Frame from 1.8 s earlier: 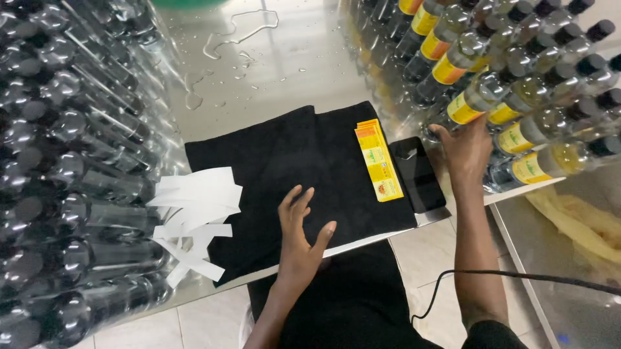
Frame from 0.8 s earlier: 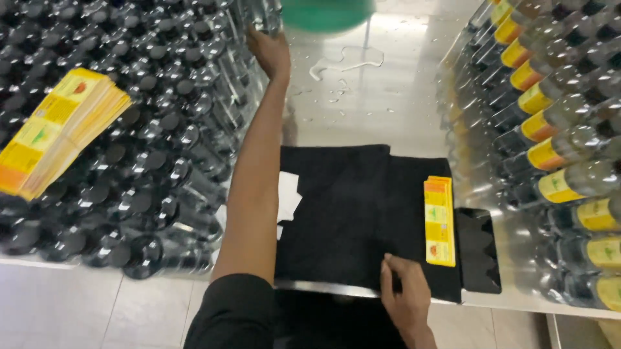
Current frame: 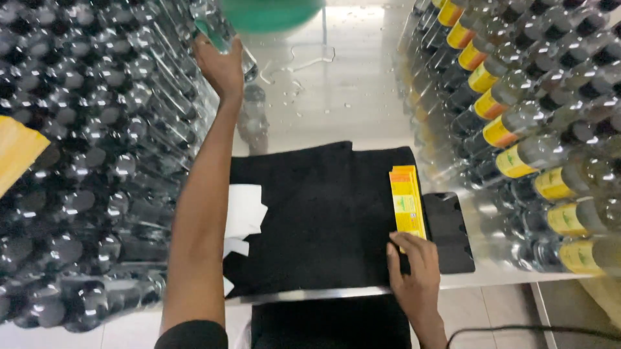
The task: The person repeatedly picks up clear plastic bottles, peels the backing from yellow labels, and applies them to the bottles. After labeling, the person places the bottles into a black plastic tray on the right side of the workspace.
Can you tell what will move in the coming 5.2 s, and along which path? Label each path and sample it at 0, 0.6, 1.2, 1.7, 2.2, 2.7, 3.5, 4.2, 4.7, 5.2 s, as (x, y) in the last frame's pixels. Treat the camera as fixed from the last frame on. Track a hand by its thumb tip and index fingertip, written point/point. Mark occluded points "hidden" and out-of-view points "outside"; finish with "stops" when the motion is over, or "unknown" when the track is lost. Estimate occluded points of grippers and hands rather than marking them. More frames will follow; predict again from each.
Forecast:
clear plastic bottle with black cap: (225, 44) (324, 243) (329, 265) (321, 264) stops
yellow label: (408, 206) (411, 214) (401, 224) (373, 241) (372, 270) (384, 272) (378, 269) (375, 272) (409, 227) (330, 246)
white backing paper strip: hidden hidden (401, 222) (374, 239) (371, 267) (378, 270) (387, 300) (366, 278) (229, 211) (233, 232)
left hand: (235, 37)/(213, 41) (339, 238)/(313, 231) (333, 246)/(322, 229) (328, 244)/(331, 234) (351, 272)/(351, 258) (366, 278)/(365, 266) (374, 284)/(370, 262) (349, 295)/(369, 279) (192, 212)/(186, 201) (298, 252)/(309, 242)
right hand: (388, 251)/(392, 235) (400, 263)/(406, 237) (438, 267)/(435, 258) (390, 259)/(397, 251) (352, 275)/(362, 257) (389, 271)/(391, 273) (401, 277)/(401, 272) (367, 296)/(367, 286) (456, 269)/(466, 259) (364, 297)/(359, 296)

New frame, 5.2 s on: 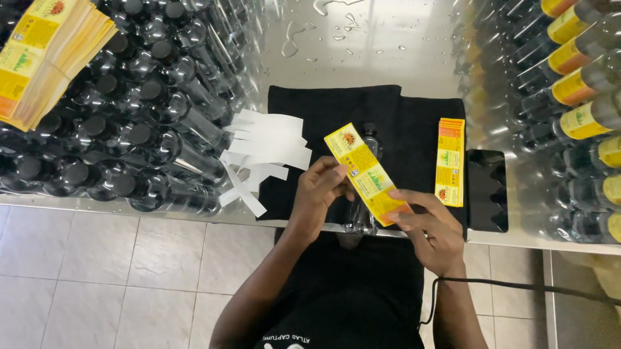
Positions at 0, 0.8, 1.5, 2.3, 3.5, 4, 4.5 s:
clear plastic bottle with black cap: (365, 181) (372, 170) (372, 165) stops
yellow label: (368, 174) (324, 150) (371, 163) (383, 166) stops
left hand: (341, 169)/(349, 166) (303, 152)/(301, 144) (349, 164)/(346, 157) (363, 163)/(357, 159) stops
right hand: (398, 220)/(394, 217) (357, 212)/(394, 171) (370, 207)/(398, 175) (395, 168)/(406, 167) stops

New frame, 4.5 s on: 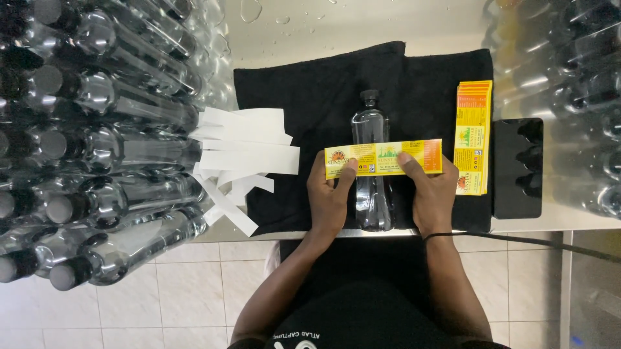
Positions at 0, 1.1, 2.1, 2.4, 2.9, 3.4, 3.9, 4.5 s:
clear plastic bottle with black cap: (372, 161) (371, 162) (417, 186) (424, 188) (416, 204) (358, 216) (359, 211) (376, 196)
yellow label: (383, 158) (382, 156) (411, 206) (423, 209) (411, 234) (357, 229) (362, 225) (393, 216)
left hand: (357, 165)/(352, 157) (373, 156)/(350, 144) (388, 207)/(382, 181) (359, 200)/(351, 170) (385, 248)/(382, 198) (311, 214)/(346, 168) (300, 200)/(343, 159) (350, 234)/(392, 170)
right hand: (404, 155)/(410, 154) (388, 159)/(404, 154) (379, 217)/(388, 186) (394, 236)/(389, 190) (379, 216)/(415, 191) (363, 224)/(395, 196) (367, 225)/(387, 210) (363, 236)/(382, 207)

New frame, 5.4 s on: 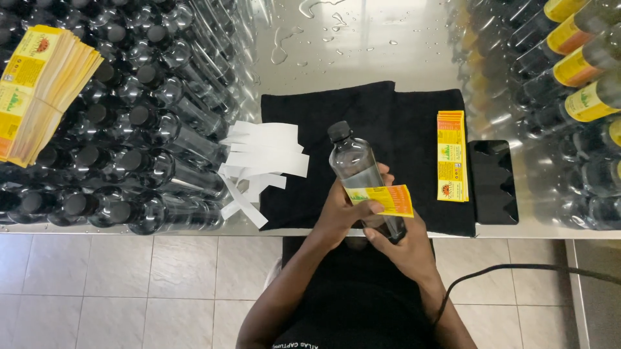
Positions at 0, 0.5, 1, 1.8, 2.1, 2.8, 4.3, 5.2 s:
clear plastic bottle with black cap: (366, 182) (360, 187) (359, 185) (364, 179) (361, 178) (360, 178) (514, 215) (601, 140)
yellow label: (376, 200) (370, 199) (365, 197) (372, 187) (370, 186) (367, 185) (498, 221) (588, 144)
left hand: (383, 209)/(379, 168) (360, 189)/(363, 150) (367, 185)/(359, 155) (401, 202)/(368, 153) (371, 179)/(363, 147) (377, 178)/(364, 153) (487, 280)/(476, 188) unknown
right hand: (365, 237)/(380, 202) (360, 227)/(383, 192) (365, 223)/(393, 185) (374, 215)/(403, 186) (375, 213)/(396, 187) (380, 214)/(395, 195) (486, 219)/(535, 211) (547, 153)/outside

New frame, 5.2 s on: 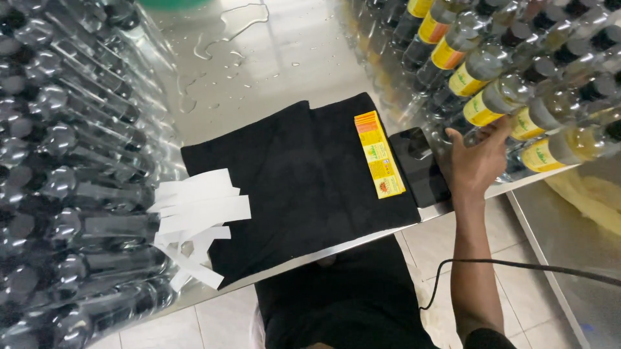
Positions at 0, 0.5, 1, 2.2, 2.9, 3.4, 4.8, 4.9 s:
yellow label: (482, 110) (465, 124) stops
clear plastic bottle with black cap: hidden hidden hidden hidden (221, 120) (292, 193) stops
yellow label: hidden (376, 154) (376, 154) (376, 154) (376, 154) (372, 159) (339, 221) (342, 224)
right hand: (449, 132)/(507, 116) (432, 162)/(461, 149) (402, 186)/(435, 154) (337, 220)/(335, 213) (363, 207)/(357, 195) (381, 204)/(370, 190) (323, 230)/(323, 213) (334, 228)/(335, 213)

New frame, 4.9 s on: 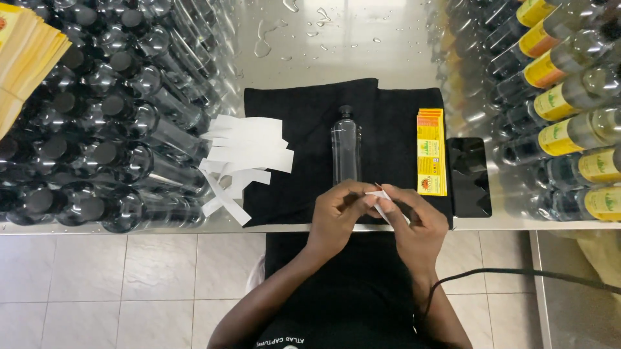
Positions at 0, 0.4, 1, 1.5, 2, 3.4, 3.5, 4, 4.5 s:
yellow label: (386, 204) (376, 184) (369, 199) (366, 193) (394, 204) (345, 197) (354, 199) (353, 177) (360, 183)
white backing paper strip: (384, 206) (395, 187) (361, 212) (371, 222) (376, 220) (247, 129) stops
left hand: (376, 197)/(378, 188) (338, 177)/(340, 167) (357, 189)/(342, 155) (355, 195)/(324, 179) (384, 232)/(388, 201) (334, 184)/(332, 177) (335, 184)/(334, 177) (333, 174)/(320, 162) (334, 175)/(330, 173)
right hand: (381, 203)/(386, 189) (429, 196)/(431, 198) (444, 192)/(449, 162) (409, 194)/(423, 188) (385, 222)/(402, 214) (403, 217)/(399, 207) (405, 219)/(416, 192) (399, 206)/(405, 184) (377, 184)/(377, 182)

